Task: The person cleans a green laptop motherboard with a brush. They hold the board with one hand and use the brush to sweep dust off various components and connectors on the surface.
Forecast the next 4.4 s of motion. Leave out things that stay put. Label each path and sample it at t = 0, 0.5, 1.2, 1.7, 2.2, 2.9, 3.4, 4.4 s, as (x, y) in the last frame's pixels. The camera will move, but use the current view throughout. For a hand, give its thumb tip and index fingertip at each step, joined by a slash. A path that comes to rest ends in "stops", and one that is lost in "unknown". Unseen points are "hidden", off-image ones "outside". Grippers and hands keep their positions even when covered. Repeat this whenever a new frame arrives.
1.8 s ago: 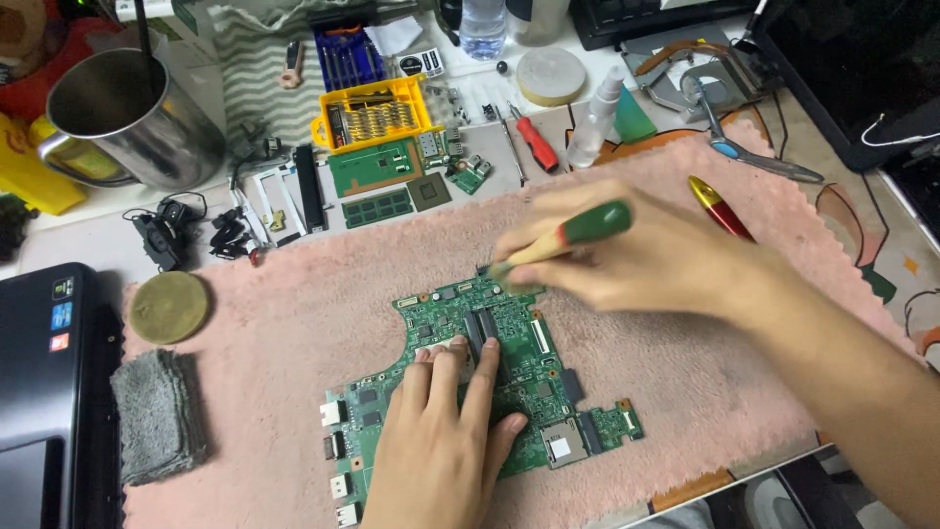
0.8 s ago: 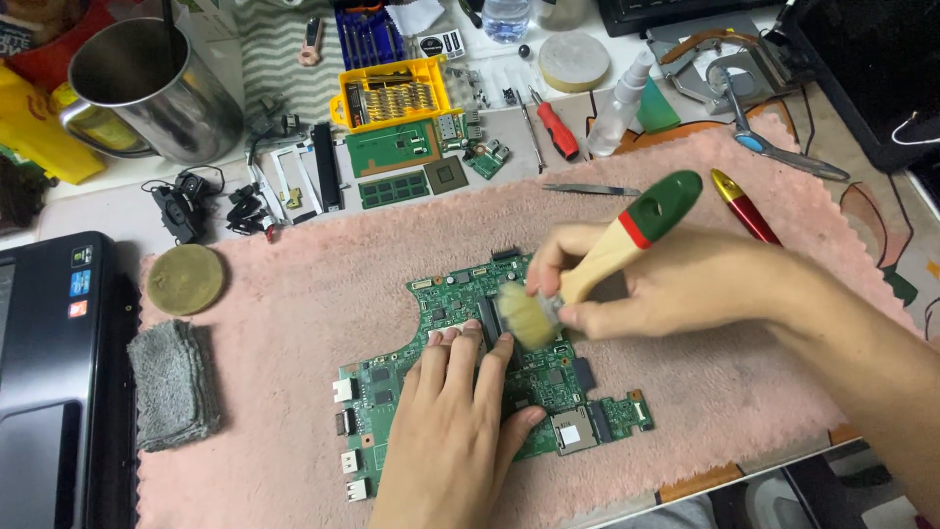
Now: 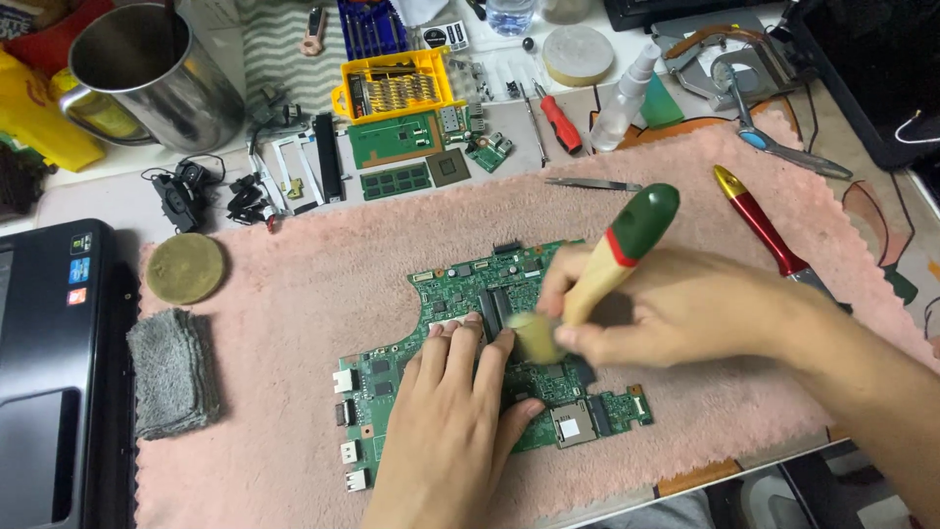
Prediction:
wooden brush with green and red handle tip: (593, 282) (610, 266) (595, 328) (589, 274) (559, 230) (465, 236) (439, 234) (465, 289)
left hand: (542, 403)/(508, 335) (563, 418)/(503, 333) (560, 454)/(496, 345) (503, 402)/(494, 354) (514, 408)/(498, 348) (529, 400)/(503, 343) (527, 396)/(503, 343) (525, 413)/(502, 347)
right hand: (571, 339)/(575, 338) (582, 320)/(574, 311) (558, 370)/(587, 377) (568, 318)/(592, 321) (495, 283)/(493, 272) (442, 290)/(439, 290) (405, 288)/(408, 293) (440, 332)/(477, 339)

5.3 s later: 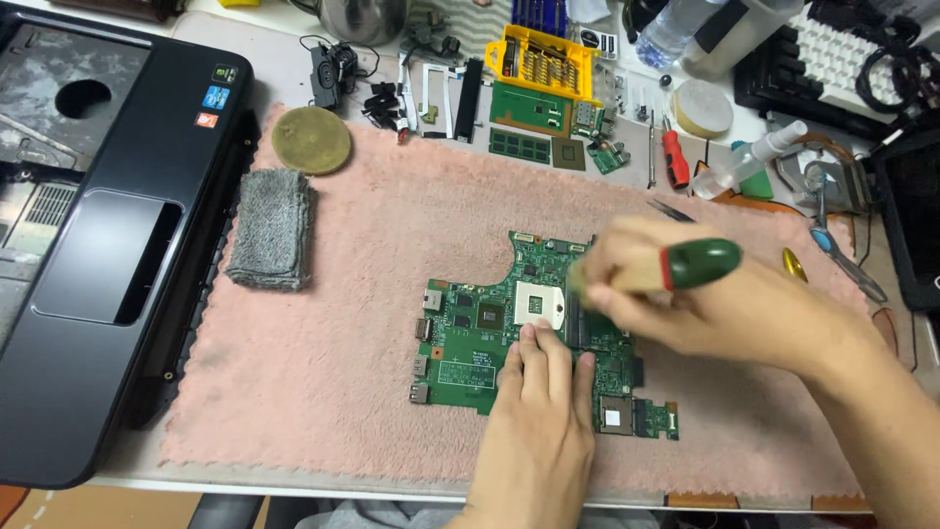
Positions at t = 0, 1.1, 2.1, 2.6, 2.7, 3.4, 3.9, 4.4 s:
wooden brush with green and red handle tip: (642, 273) (715, 273) (699, 260) (699, 268) (667, 267) (531, 245) (513, 289) (488, 386)
left hand: (583, 410)/(587, 351) (581, 404)/(591, 350) (580, 410)/(589, 350) (605, 445)/(597, 395) (601, 433)/(597, 402) (617, 431)/(596, 388) (599, 493)/(556, 397) outside/(552, 402)
right hand: (593, 304)/(603, 313) (648, 296)/(642, 314) (660, 276)/(664, 287) (614, 273)/(603, 264) (587, 273)/(581, 271) (477, 283)/(472, 278) (473, 338)/(453, 318) (444, 416)/(437, 411)

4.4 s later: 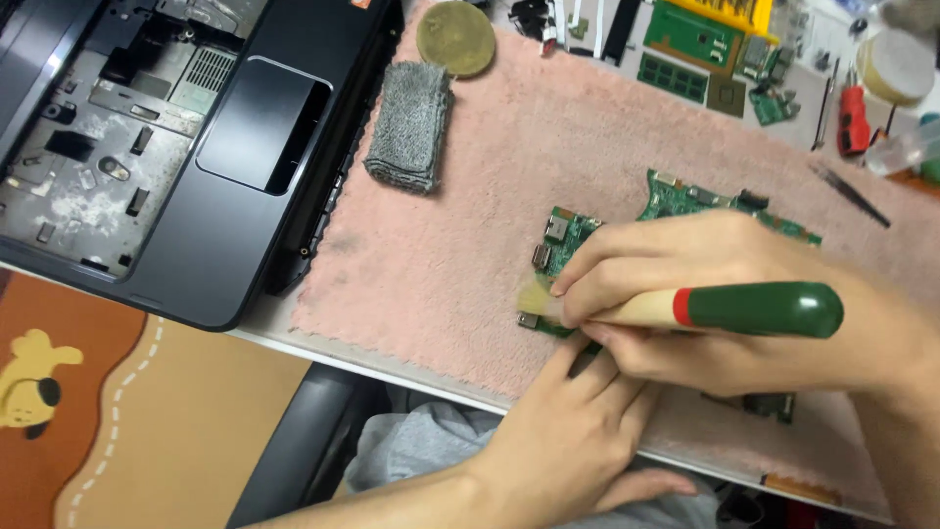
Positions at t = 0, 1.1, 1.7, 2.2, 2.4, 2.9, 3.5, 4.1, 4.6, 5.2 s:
wooden brush with green and red handle tip: (649, 309) (623, 269) (653, 228) (652, 224) (668, 222) (664, 205) (707, 189) (740, 185) (708, 208) (715, 213)
left hand: (697, 489)/(671, 351) (689, 461)/(667, 357) (678, 463)/(671, 352) (675, 462)/(670, 352) (672, 462)/(671, 352) (674, 461)/(673, 352) (669, 461)/(671, 351) (669, 463)/(672, 352) (644, 378)/(596, 346) (536, 361)/(587, 171)
right hand: (596, 330)/(578, 326) (612, 293)/(577, 309) (600, 254)/(577, 260) (601, 244)/(567, 255) (606, 253)/(600, 256) (612, 228)/(592, 236) (629, 229)/(606, 215) (656, 221)/(638, 208) (633, 242)/(608, 229) (656, 255)/(653, 263)

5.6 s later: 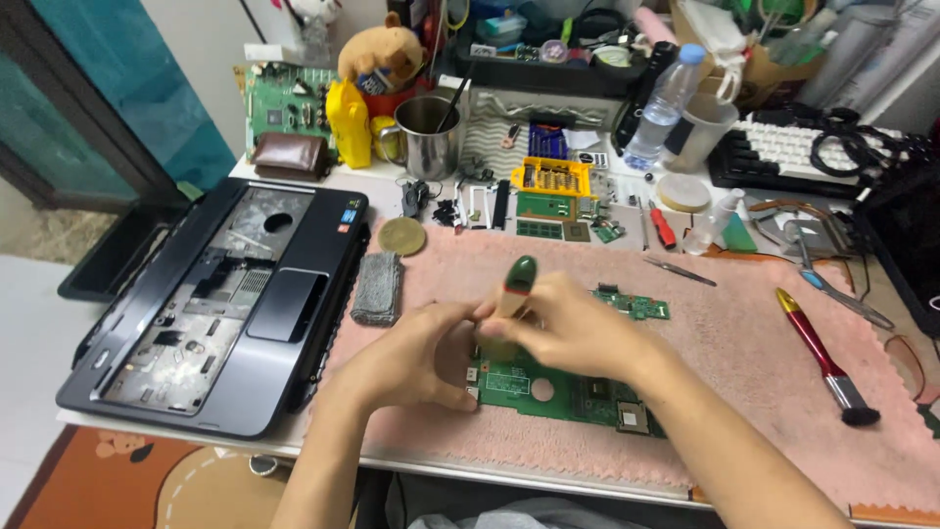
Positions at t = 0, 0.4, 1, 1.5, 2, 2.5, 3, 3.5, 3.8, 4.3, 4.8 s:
wooden brush with green and red handle tip: (510, 306) (506, 312) (512, 319) (516, 350) (547, 327) (525, 303) (525, 299) (528, 299) (540, 277) (593, 250) (573, 268)
left hand: (467, 415)/(488, 318) (469, 414)/(483, 328) (471, 416)/(485, 326) (473, 415)/(488, 313) (473, 416)/(485, 304) (474, 418)/(484, 307) (472, 416)/(483, 306) (468, 414)/(484, 314) (467, 413)/(481, 308) (500, 419)/(502, 314) (516, 421)/(523, 344)
right hand: (487, 327)/(490, 337) (483, 335)/(481, 342) (485, 341)/(490, 349) (499, 379)/(496, 383) (527, 357)/(517, 356) (512, 331)/(506, 331) (506, 329)/(500, 328) (502, 325)/(498, 327) (525, 305)/(522, 304) (567, 264)/(561, 259) (552, 284)/(546, 290)

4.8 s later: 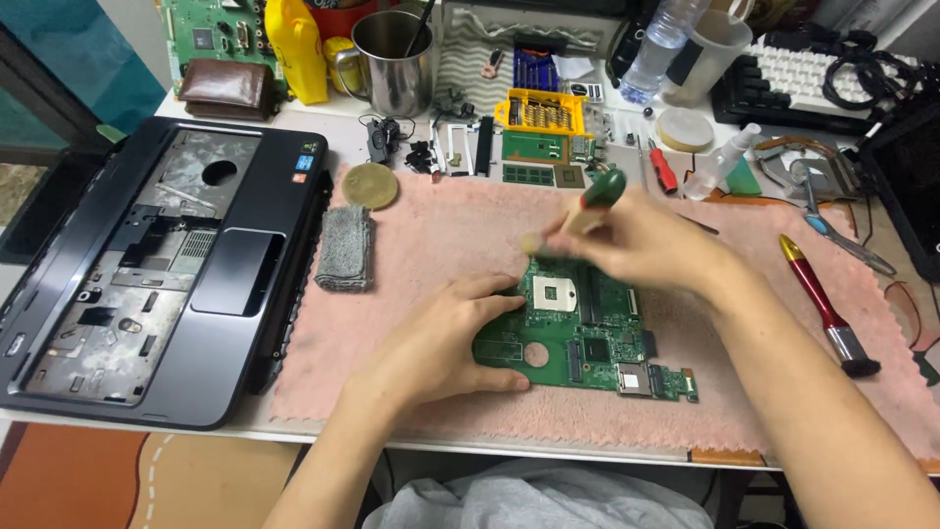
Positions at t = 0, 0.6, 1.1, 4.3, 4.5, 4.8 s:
wooden brush with green and red handle tip: (579, 219) (601, 224) (586, 230) (594, 263) (585, 308) (573, 310)
right hand: (554, 238)/(547, 245) (575, 260)/(569, 255) (560, 255)/(554, 260) (571, 294)/(571, 305) (567, 315)/(555, 322) (556, 333)/(542, 333)

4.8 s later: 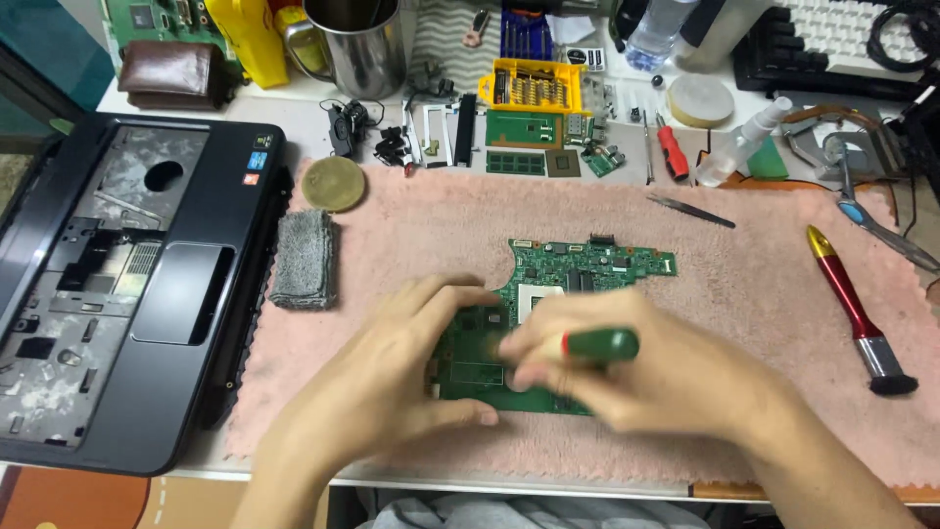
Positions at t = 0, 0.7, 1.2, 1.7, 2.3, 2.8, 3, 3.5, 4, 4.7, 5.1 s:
wooden brush with green and red handle tip: (551, 350) (691, 361) (627, 358) (677, 340) (658, 358) (650, 356) (708, 359) (635, 362) (666, 387) (658, 382) (691, 398)
left hand: (500, 428)/(499, 306) (532, 438)/(517, 293) (594, 428)/(564, 293) (597, 427)/(570, 299) (592, 424)/(575, 302) (594, 424)/(576, 299) (593, 423)/(578, 300) (592, 425)/(574, 301) (592, 434)/(569, 301) (593, 443)/(565, 309) (596, 447)/(565, 311)
right hand: (529, 381)/(514, 375) (645, 397)/(619, 392) (606, 386)/(588, 375) (647, 368)/(632, 365) (636, 388)/(646, 403) (633, 387)/(627, 396) (693, 380)/(673, 371) (618, 390)/(626, 397) (632, 414)/(616, 407) (626, 414)/(618, 411) (663, 425)/(661, 429)

